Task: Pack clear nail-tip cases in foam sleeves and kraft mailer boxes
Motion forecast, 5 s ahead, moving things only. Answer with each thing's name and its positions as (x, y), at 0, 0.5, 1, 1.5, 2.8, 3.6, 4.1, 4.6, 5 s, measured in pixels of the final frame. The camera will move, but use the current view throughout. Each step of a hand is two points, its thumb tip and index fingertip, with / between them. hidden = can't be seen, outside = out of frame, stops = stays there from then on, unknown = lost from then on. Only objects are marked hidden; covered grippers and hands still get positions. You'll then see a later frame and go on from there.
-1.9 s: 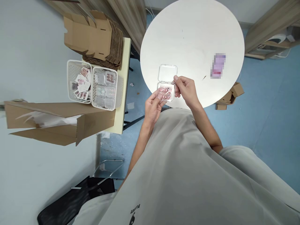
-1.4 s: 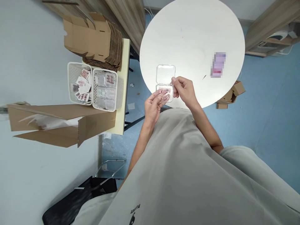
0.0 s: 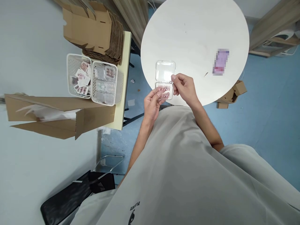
clear plastic case with pink nail tips: (165, 84) (168, 83) (165, 84) (168, 81) (171, 84) (168, 89) (168, 89) (167, 85) (166, 82)
left hand: (161, 90)/(162, 88) (160, 88)/(166, 89) (170, 94)/(163, 82) (164, 88)/(163, 80) (160, 88)/(156, 78) (153, 84)/(162, 77) (155, 85)/(161, 78) (163, 90)/(156, 75) (164, 88)/(155, 73)
right hand: (169, 72)/(173, 85) (169, 72)/(172, 83) (167, 78)/(169, 76) (174, 74)/(172, 78) (176, 74)/(169, 76) (181, 77)/(169, 79) (180, 79)/(169, 80) (172, 90)/(172, 72) (172, 86)/(172, 70)

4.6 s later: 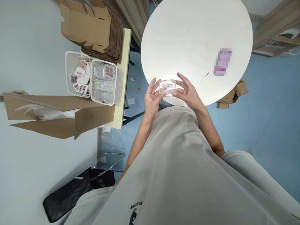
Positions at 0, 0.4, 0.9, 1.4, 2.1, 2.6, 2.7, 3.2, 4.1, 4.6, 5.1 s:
clear plastic case with pink nail tips: (168, 88) (167, 84) (166, 77) (166, 72) stops
white foam sleeve: hidden hidden hidden hidden hidden (42, 127) (42, 127) (17, 135) (122, 65) (181, 65) (175, 82)
left hand: (164, 93)/(156, 76) (164, 90)/(155, 73) (157, 81)/(148, 73) (133, 90)/(132, 89) (58, 116)/(62, 101) (55, 137)/(59, 129) (59, 135)/(62, 127) (32, 141)/(31, 129) (121, 93)/(115, 70) (172, 70)/(173, 77) (164, 75)/(166, 73)
right hand: (173, 93)/(172, 74) (172, 88)/(173, 71) (167, 79)/(170, 75) (166, 74)/(170, 73) (96, 86)/(106, 81) (74, 126)/(72, 120) (87, 124)/(86, 120) (32, 132)/(26, 131) (142, 29)/(158, 59) (179, 67)/(186, 65) unknown

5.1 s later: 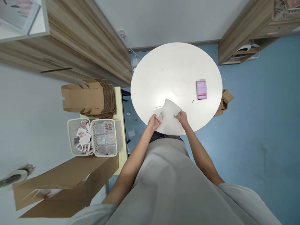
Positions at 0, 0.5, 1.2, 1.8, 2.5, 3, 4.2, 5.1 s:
clear plastic case with pink nail tips: (159, 114) (159, 114) (159, 114) (159, 112) (159, 110) (154, 110) (167, 115) (168, 115)
white foam sleeve: (169, 117) (165, 106) (161, 109) (167, 102) (171, 109) (168, 109) (171, 112) (172, 107)
left hand: (158, 114)/(159, 112) (159, 106)/(160, 110) (160, 117)/(164, 115) (161, 105)/(160, 107) (159, 117)/(161, 108) (153, 115)/(154, 106) (163, 118)/(169, 113) (171, 109)/(176, 107)

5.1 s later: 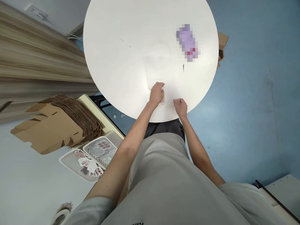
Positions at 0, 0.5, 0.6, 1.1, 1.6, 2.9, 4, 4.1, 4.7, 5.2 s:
white foam sleeve: (161, 86) (164, 82) (164, 82) (159, 78) (155, 86) (155, 83) stops
left hand: (162, 90)/(166, 85) (165, 87)/(166, 84) (169, 85)/(167, 82) (165, 80)/(165, 80) (155, 74)/(153, 78) (157, 104)/(162, 99) (158, 104)/(161, 103) (160, 106)/(161, 103) (158, 107)/(160, 102) (157, 105)/(161, 100)
right hand: (174, 99)/(176, 103) (170, 102)/(170, 103) (168, 102)/(167, 103) (167, 104)/(166, 105) (160, 107)/(157, 109) (161, 100)/(164, 99) (165, 104)/(160, 103) (165, 105)/(160, 104) (164, 105)/(161, 103) (164, 102)/(161, 100)

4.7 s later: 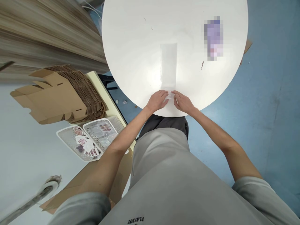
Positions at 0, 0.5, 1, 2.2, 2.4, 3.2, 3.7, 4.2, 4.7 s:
white foam sleeve: (169, 74) (170, 73) (164, 71) (161, 69) (161, 70) (161, 73) (159, 67) (166, 78) (167, 80)
left hand: (167, 100)/(169, 96) (166, 99)/(170, 94) (170, 98)/(170, 93) (176, 77)/(169, 60) (177, 78)/(174, 61) (168, 89)/(165, 88) (164, 80)/(163, 74) (166, 98)/(169, 88) (164, 87)/(164, 90)
right hand: (174, 100)/(171, 98) (174, 96)/(172, 94) (172, 95)/(166, 88) (174, 101)/(166, 90) (177, 100)/(166, 91) (167, 84)/(171, 84) (164, 81)/(162, 76) (168, 98)/(167, 89) (171, 83)/(171, 81)

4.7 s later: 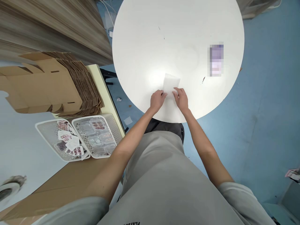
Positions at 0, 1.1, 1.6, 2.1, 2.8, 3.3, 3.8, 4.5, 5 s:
white foam sleeve: (171, 88) (169, 91) (172, 85) (164, 81) (130, 65) (127, 67) stops
flat kraft mailer box: (37, 86) (37, 86) (37, 86) (37, 86) (37, 86) (37, 86) (40, 88) outside outside
left hand: (166, 93)/(165, 96) (169, 96)/(169, 93) (165, 87)/(168, 80) (160, 86)/(159, 82) (129, 71)/(126, 68) (97, 74)/(85, 68) (75, 90)/(70, 88) (16, 108)/(24, 104) outside
right hand: (173, 91)/(173, 89) (172, 96)/(171, 93) (170, 90)/(178, 82) (165, 85)/(169, 82) (133, 66)/(134, 60) (125, 60)/(128, 54) (131, 84)/(132, 82) (132, 94)/(129, 92) (144, 92)/(141, 90)

